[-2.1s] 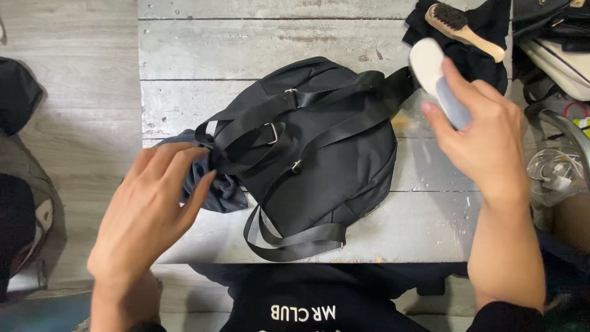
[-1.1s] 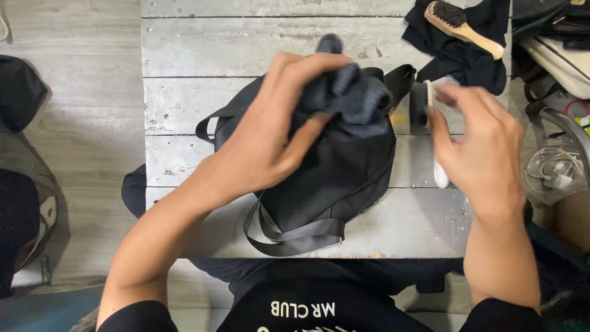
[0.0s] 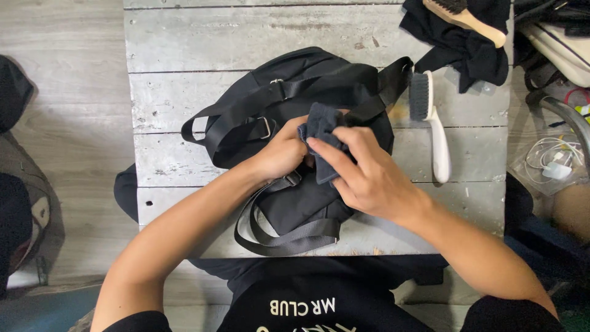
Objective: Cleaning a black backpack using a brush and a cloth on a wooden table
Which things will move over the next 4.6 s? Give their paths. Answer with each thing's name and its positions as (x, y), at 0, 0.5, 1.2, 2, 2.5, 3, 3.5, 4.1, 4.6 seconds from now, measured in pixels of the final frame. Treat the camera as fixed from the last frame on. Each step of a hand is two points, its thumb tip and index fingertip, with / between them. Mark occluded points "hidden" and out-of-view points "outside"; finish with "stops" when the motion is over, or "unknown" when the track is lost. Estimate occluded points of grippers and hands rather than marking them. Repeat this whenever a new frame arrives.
black backpack: (300, 138) (295, 136) (296, 137) (296, 138) (297, 137) (297, 138) (300, 136) (292, 119) (296, 120)
blue-gray cloth: (324, 138) (360, 109) (333, 134) (373, 108) (331, 149) (360, 115) (315, 181) (324, 124) (312, 130)
left hand: (311, 156)/(331, 139) (312, 159)/(347, 111) (306, 157)/(333, 110) (315, 156)/(344, 109) (308, 160)/(338, 109) (316, 160)/(345, 109) (296, 153)/(309, 144) (316, 147)/(322, 121) (318, 162)/(325, 141)
right hand: (334, 166)/(312, 141) (379, 124)/(356, 95) (353, 156)/(321, 139) (391, 119)/(362, 104) (351, 162)/(319, 161) (383, 132)/(355, 124) (327, 177)/(312, 181) (334, 137)/(325, 128) (319, 130)/(307, 133)

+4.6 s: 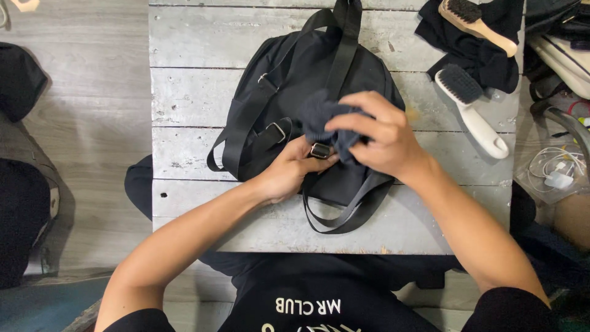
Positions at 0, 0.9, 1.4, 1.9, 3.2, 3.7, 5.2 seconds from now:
black backpack: (315, 115) (323, 115) (323, 117) (330, 120) (311, 106) (313, 105) (309, 110)
blue-gray cloth: (334, 124) (328, 160) (361, 165) (397, 179) (285, 114) (357, 140) (383, 175)
left hand: (335, 158)/(343, 137) (276, 76)/(330, 45) (290, 70)/(337, 43) (340, 42)/(381, 59) (313, 129)/(339, 118) (300, 105)/(347, 98) (299, 114)/(355, 105)
right hand: (340, 125)/(329, 127) (349, 158)/(323, 166) (375, 164)/(363, 157) (371, 173)/(358, 105) (288, 151)/(280, 119) (362, 161)/(337, 146) (380, 177)/(367, 167)

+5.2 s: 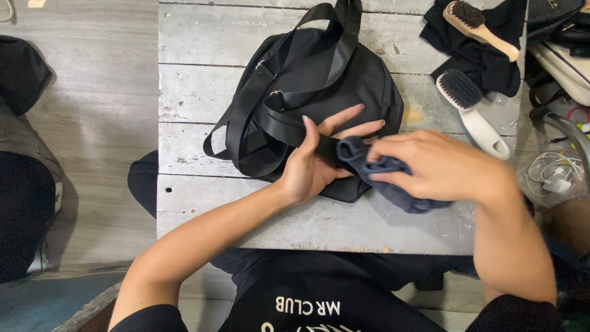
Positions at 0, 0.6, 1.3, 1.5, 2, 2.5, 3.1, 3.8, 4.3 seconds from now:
black backpack: (316, 111) (323, 111) (321, 110) (318, 113) (318, 117) (324, 124) (329, 116) (286, 112) (286, 109)
blue-gray cloth: (387, 175) (372, 169) (323, 161) (376, 152) (392, 129) (387, 148) (354, 176) (382, 156) (339, 205)
left hand: (307, 114)/(361, 107) (256, 84)/(299, 87) (296, 102)/(337, 106) (306, 104)/(328, 92) (312, 228)/(285, 232) (315, 54)/(312, 47) (290, 68)/(281, 100) (264, 123)/(278, 118) (284, 135)/(278, 131)
right hand: (384, 178)/(371, 168) (370, 179)/(367, 167) (319, 182)/(313, 170) (367, 141)/(372, 126) (386, 117)/(399, 115) (360, 135)/(409, 98) (337, 177)/(343, 168) (375, 156)/(373, 124) (330, 188)/(336, 157)

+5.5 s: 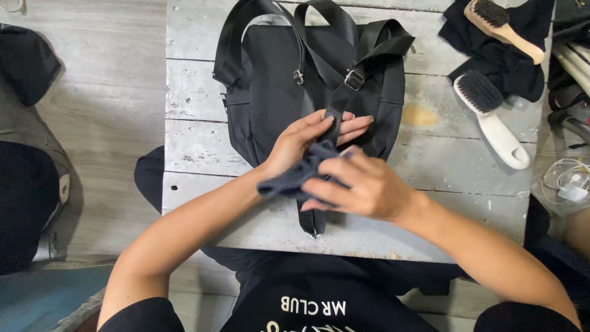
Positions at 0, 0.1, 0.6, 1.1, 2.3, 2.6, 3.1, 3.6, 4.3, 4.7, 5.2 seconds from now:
black backpack: (313, 103) (316, 104) (318, 108) (320, 106) (322, 112) (321, 113) (319, 117) (322, 114) (321, 114) (314, 116) (309, 139)
blue-gray cloth: (302, 175) (302, 183) (322, 110) (331, 118) (365, 169) (341, 168) (401, 114) (417, 145) (336, 178) (334, 136) (343, 115)
left hand: (331, 120)/(353, 114) (330, 122)/(351, 116) (308, 108)/(351, 124) (298, 101)/(359, 116) (360, 149)/(376, 146) (344, 151)/(371, 117) (325, 168)/(353, 157) (305, 232)/(320, 223) (309, 204)/(334, 179) (321, 212)/(345, 193) (323, 231)/(346, 199)
right hand: (306, 199)/(308, 183) (309, 205)/(308, 193) (336, 119)/(336, 117) (349, 127)/(338, 128) (372, 195)/(366, 172) (367, 179)/(347, 176) (426, 107)/(406, 120) (409, 135)/(422, 124) (340, 192)/(324, 186) (349, 140)/(339, 142) (373, 122)/(350, 117)

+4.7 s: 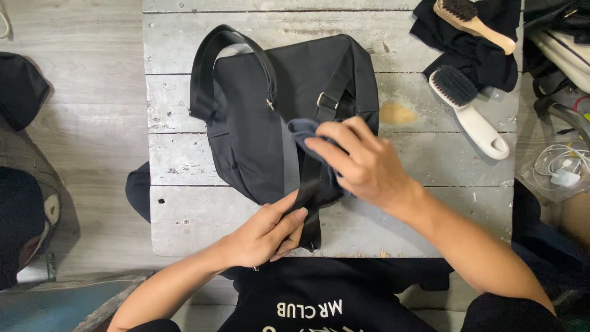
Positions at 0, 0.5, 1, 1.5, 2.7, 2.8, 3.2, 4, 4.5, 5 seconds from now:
black backpack: (293, 120) (289, 143) (300, 142) (298, 141) (289, 97) (288, 93) (287, 96) (285, 97) (283, 93) (244, 75)
white-handled brush: (467, 112) (467, 112) (467, 112) (467, 112) (465, 117) (464, 124) (463, 117) (461, 118) (461, 118) (513, 81)
blue-gray cloth: (312, 138) (320, 118) (338, 80) (340, 141) (394, 61) stops
left hand: (300, 214)/(324, 194) (302, 233)/(325, 200) (330, 175)/(294, 167) (322, 172)/(294, 172) (321, 179)/(326, 162) (324, 171)/(330, 157) (349, 235)/(380, 227) (319, 158)/(325, 160) (326, 155)/(339, 139) (98, 19)/(81, 8)
right hand: (323, 142)/(314, 145) (347, 123)/(324, 119) (362, 92)/(343, 79) (357, 141)/(321, 132) (449, 124)/(472, 119) (450, 133)/(468, 127) (457, 124)/(472, 116) (454, 124)/(472, 119) (456, 123)/(470, 118) (503, 88)/(511, 89)

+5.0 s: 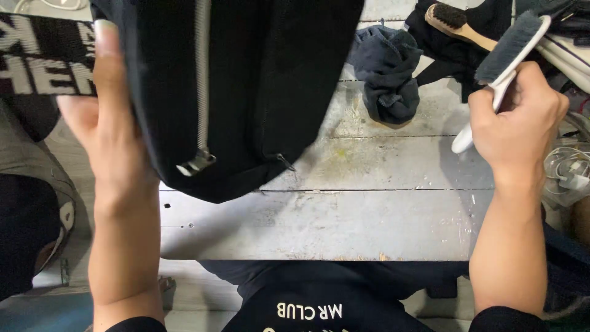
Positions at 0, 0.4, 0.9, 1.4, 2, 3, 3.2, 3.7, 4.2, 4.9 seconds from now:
black backpack: (235, 83) (280, 105) (273, 108) (289, 146) stops
white-handled brush: (500, 83) (497, 82) (387, 102) (346, 176) (330, 146) (317, 119) (293, 191) (321, 139) (314, 152) (324, 152)
left hand: (103, 37)/(90, 28) (205, 102)/(216, 108) (266, 105)/(250, 69) (302, 116)/(304, 65) (287, 107)/(305, 86) (275, 106)/(276, 87) stops
right hand: (491, 91)/(499, 91) (482, 85)/(487, 84) (369, 132)/(381, 113) (346, 195)/(364, 201) (339, 161)/(328, 129) (334, 129)/(313, 114) (314, 205)/(287, 184) (336, 155)/(316, 133) (337, 160)/(308, 147) (344, 168)/(321, 146)

